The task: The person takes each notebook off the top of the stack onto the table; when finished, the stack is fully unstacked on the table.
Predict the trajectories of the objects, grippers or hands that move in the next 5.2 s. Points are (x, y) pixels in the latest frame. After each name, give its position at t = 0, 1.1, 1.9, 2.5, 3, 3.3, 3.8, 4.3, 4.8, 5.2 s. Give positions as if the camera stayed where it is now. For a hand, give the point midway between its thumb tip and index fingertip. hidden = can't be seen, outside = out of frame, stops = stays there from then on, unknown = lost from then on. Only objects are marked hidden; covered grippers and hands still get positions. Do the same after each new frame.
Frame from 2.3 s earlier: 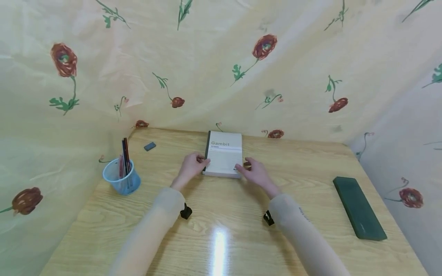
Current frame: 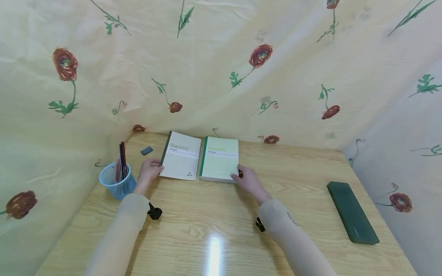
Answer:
light green Gambit notebook: (220, 158) (220, 158) (220, 158) (220, 158) (220, 158) (222, 161) (224, 160) (230, 160) (256, 155) (263, 161)
left hand: (168, 165) (168, 167) (206, 161) (211, 164) stops
right hand: (241, 176) (241, 176) (242, 170) (242, 170) (244, 167) (243, 166) (244, 166) (252, 163) (278, 160) (285, 166)

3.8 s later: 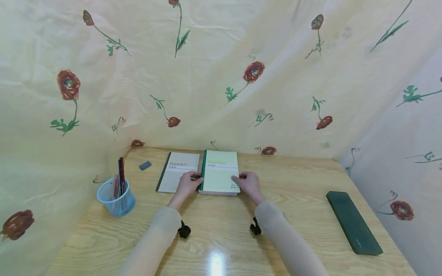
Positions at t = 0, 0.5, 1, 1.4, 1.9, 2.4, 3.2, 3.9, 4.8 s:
light green Gambit notebook: (221, 171) (227, 170) (252, 165) (259, 171) (258, 175) (257, 176) stops
right hand: (242, 177) (250, 174) (275, 170) (283, 175) (282, 179) (281, 182) (275, 176) (245, 177) (239, 181)

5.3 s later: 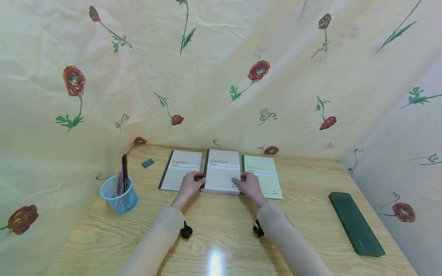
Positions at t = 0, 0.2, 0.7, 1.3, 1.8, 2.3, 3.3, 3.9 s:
gray Gambit notebook: (222, 170) (225, 171) (234, 170) (265, 167) (292, 170) (300, 176) (299, 180) (301, 181)
right hand: (243, 181) (245, 179) (257, 174) (288, 173) (317, 175) (327, 180) (327, 188) (330, 183)

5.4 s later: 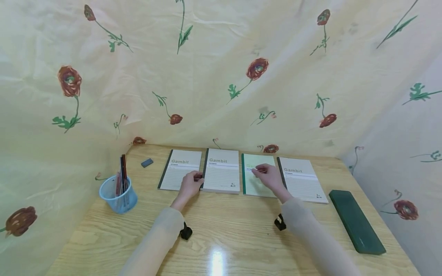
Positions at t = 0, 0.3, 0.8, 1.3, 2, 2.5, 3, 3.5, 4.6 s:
gray Gambit notebook: (222, 170) (222, 170) (222, 170) (222, 170) (228, 171) (239, 174) (260, 184) (296, 214) hidden
right hand: (262, 169) (248, 171) (243, 171) (241, 171) (248, 170) (260, 171) (281, 180) (318, 212) unknown

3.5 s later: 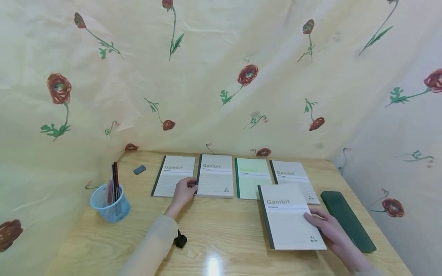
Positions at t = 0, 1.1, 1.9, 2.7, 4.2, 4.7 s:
gray Gambit notebook: (289, 215) hidden (315, 245) (318, 242) stops

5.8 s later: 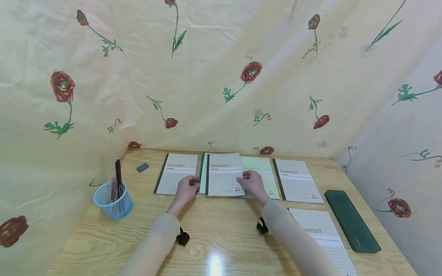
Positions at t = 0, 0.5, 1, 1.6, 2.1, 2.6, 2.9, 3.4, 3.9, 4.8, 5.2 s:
gray Gambit notebook: (225, 175) (235, 179) (252, 196) (265, 223) (269, 235) (269, 238) stops
right hand: (247, 178) (259, 180) (276, 196) (291, 226) (295, 240) (294, 245) (294, 246) (295, 248) (298, 236) (261, 191) (244, 183)

